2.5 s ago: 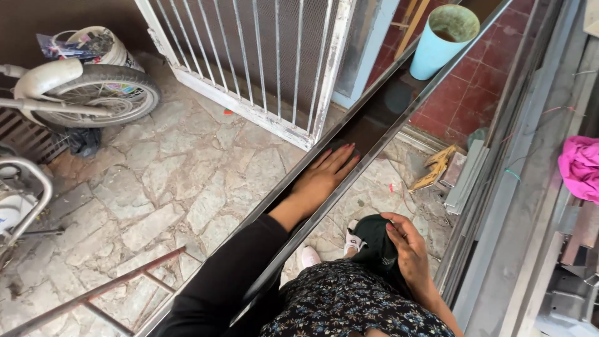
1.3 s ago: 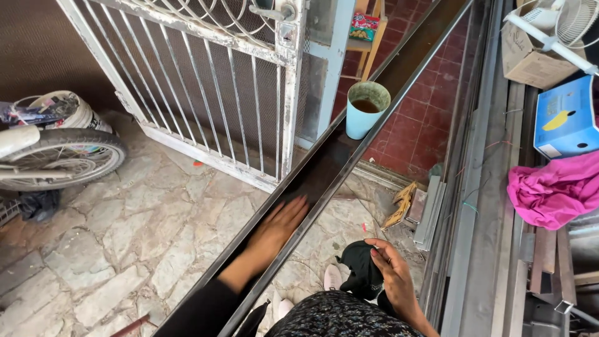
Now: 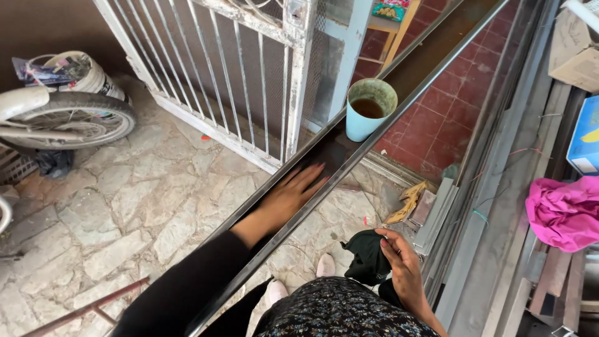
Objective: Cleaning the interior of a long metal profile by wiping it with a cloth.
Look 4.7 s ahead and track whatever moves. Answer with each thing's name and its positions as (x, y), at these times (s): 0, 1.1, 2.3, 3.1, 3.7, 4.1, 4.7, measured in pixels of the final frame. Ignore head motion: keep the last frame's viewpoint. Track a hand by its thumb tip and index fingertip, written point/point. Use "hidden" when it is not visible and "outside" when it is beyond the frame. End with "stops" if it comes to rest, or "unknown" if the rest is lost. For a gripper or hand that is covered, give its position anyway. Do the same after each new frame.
dark green cloth with white logo: (368, 256) (385, 233) (402, 190) (160, 323) (197, 292) (212, 282) (294, 197)
black sandpaper sheet: (304, 178) (297, 187) hidden (318, 172) stops
left hand: (284, 199)/(327, 180) (271, 208)/(317, 183) (305, 308)/(252, 232) outside/(99, 324) outside/(174, 335) (188, 331)/(201, 295) (278, 239)/(286, 214)
right hand: (382, 241)/(375, 232) (400, 217)/(391, 210) (473, 264)/(485, 260) (204, 274)/(211, 243) (279, 264)/(280, 253) (306, 247)/(309, 241) (348, 226)/(349, 219)

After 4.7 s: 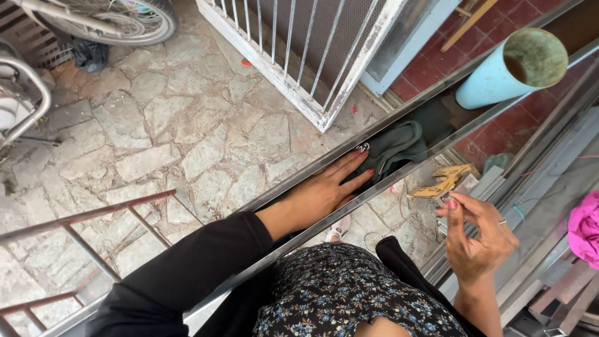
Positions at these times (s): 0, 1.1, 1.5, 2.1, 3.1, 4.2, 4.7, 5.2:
dark green cloth with white logo: (386, 154) (240, 250) (337, 188) (319, 193) outside (472, 249) (497, 220) (494, 210)
black sandpaper sheet: (434, 116) (434, 116) (434, 116) (434, 116) (434, 116) (443, 117) (370, 156) (372, 162)
left hand: (355, 195)/(371, 171) (201, 297)/(222, 262) (287, 222)/(322, 203) (261, 236)/(295, 222) outside (442, 122)/(454, 105) (344, 178)/(392, 157) (360, 181)/(381, 153)
right hand: (455, 204)/(454, 195) (416, 226)/(421, 214) (407, 230)/(412, 217) (412, 246)/(419, 232) (358, 248)/(363, 231) (523, 249)/(506, 234) (547, 208)/(520, 197) (541, 198)/(522, 186)

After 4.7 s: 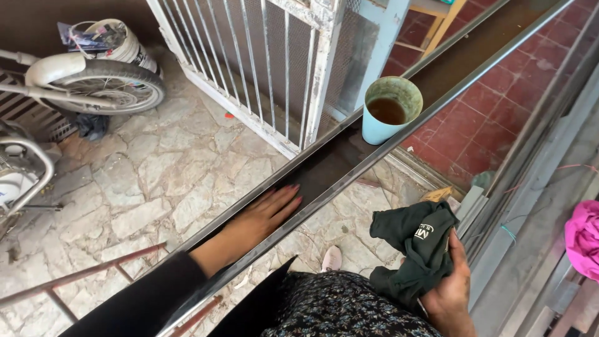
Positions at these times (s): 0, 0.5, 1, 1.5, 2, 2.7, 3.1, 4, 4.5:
dark green cloth with white logo: (414, 250) (410, 240) (395, 235) (370, 236) (362, 243) (352, 243) (358, 241) (362, 235) (368, 233)
black sandpaper sheet: (281, 200) (285, 206) (296, 195) (291, 201) (288, 203) (298, 195) (326, 173) (329, 169) (331, 159)
left hand: (264, 223)/(300, 199) (280, 224)/(292, 196) (298, 213)/(310, 185) (300, 216)/(306, 189) (266, 222)/(306, 204) (270, 215)/(314, 198) (300, 194)/(336, 178) (307, 192)/(336, 172) (331, 182)/(337, 154)
right hand: (453, 234)/(432, 225) (445, 225)/(434, 213) (428, 221)/(418, 211) (401, 223)/(394, 213) (388, 238)/(389, 225) (380, 234)/(378, 223) (382, 256)/(385, 224) (383, 241)/(389, 216) (398, 257)/(395, 219)

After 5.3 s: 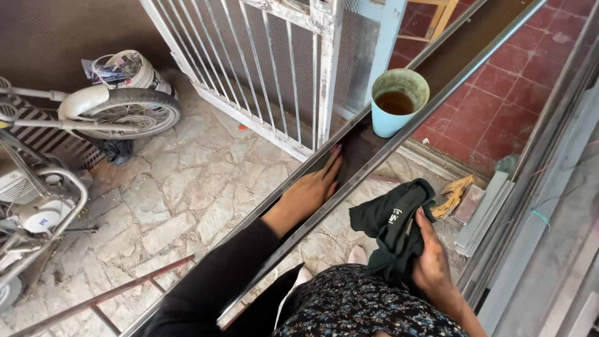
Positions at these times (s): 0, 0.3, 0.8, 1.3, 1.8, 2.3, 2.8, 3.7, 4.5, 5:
dark green cloth with white logo: (393, 227) (397, 231) (397, 242) (376, 247) (371, 253) (353, 264) (346, 263) (356, 246) (363, 239) (362, 236)
black sandpaper sheet: (341, 164) (299, 202) (302, 196) (303, 199) (267, 232) (258, 247) (256, 249) (287, 215) (308, 195) (313, 187)
left hand: (333, 189)/(337, 161) (305, 218)/(308, 189) (308, 215)/(314, 186) (303, 219)/(318, 191) (279, 254)/(284, 222) (256, 270)/(271, 244) (260, 269)/(270, 240) (267, 239)/(299, 214) (301, 218)/(330, 196) (297, 209)/(328, 183)
right hand: (419, 229)/(414, 209) (425, 257)/(421, 219) (415, 264)/(424, 232) (405, 271)/(402, 237) (401, 267)/(396, 243) (377, 283)/(374, 256) (367, 281)/(364, 255) (378, 260)/(371, 239) (381, 255)/(378, 233) (384, 251)/(377, 230)

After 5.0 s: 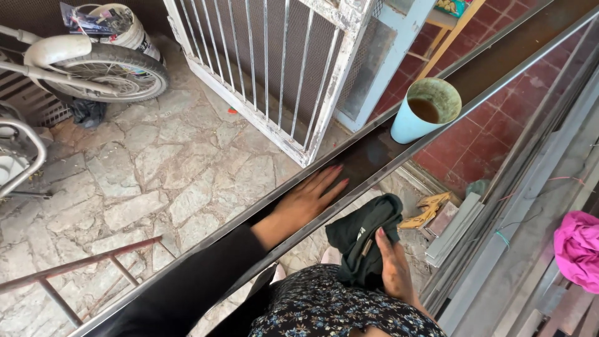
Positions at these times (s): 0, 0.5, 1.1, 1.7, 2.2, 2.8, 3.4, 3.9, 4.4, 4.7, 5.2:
dark green cloth with white logo: (363, 238) (360, 239) (373, 253) (375, 258) (347, 253) (350, 256) (355, 250) (350, 242) (381, 237) (382, 240) (385, 232)
black sandpaper sheet: (328, 183) (329, 175) (315, 195) (280, 221) (259, 233) (331, 179) (293, 210) (328, 182) (371, 156) (308, 196) (342, 168)
left hand: (306, 202)/(344, 181) (339, 199)/(346, 170) (312, 212)/(314, 182) (274, 243)/(275, 206) (262, 254)/(262, 218) (317, 201)/(344, 179) (286, 234)/(314, 216) (323, 206)/(343, 184) (326, 178)/(373, 160) (294, 222)/(319, 196) (343, 193)/(348, 163)
right hand: (383, 254)/(380, 233) (381, 257)/(378, 234) (387, 272)/(389, 249) (392, 275)/(391, 250) (370, 269)/(361, 248) (369, 273)/(364, 252) (377, 269)/(375, 244) (370, 260)/(366, 237) (393, 255)/(396, 232) (397, 258)/(397, 234) (401, 248)/(404, 224)

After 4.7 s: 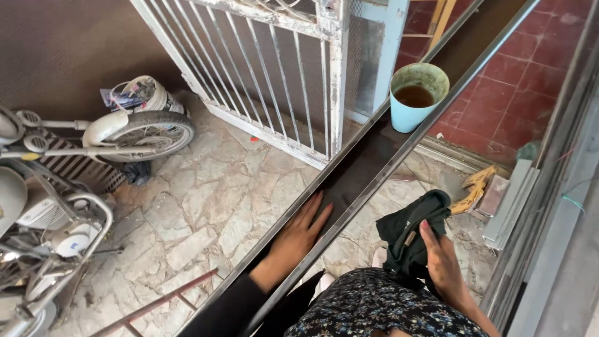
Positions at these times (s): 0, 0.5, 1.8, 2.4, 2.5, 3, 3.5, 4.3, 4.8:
dark green cloth with white logo: (412, 234) (412, 225) (427, 229) (383, 257) (384, 266) (389, 280) (425, 246) (491, 188) (496, 180)
black sandpaper sheet: (323, 206) (350, 172) (321, 215) (285, 247) (281, 252) (235, 251) (337, 161) (398, 63) (409, 84)
left hand: (316, 233)/(333, 203) (356, 196)/(355, 166) (322, 242)/(331, 213) (279, 288)/(285, 285) (271, 284)/(276, 281) (206, 255)/(217, 248) (304, 156)/(313, 149) (354, 73)/(385, 30) (377, 58)/(378, 70)
right hand: (432, 250)/(426, 225) (433, 239)/(429, 214) (449, 215)/(440, 209) (394, 275)/(401, 240) (394, 283)/(402, 249) (405, 301)/(411, 271) (454, 270)/(450, 238) (524, 202)/(516, 173) (529, 193)/(519, 163)

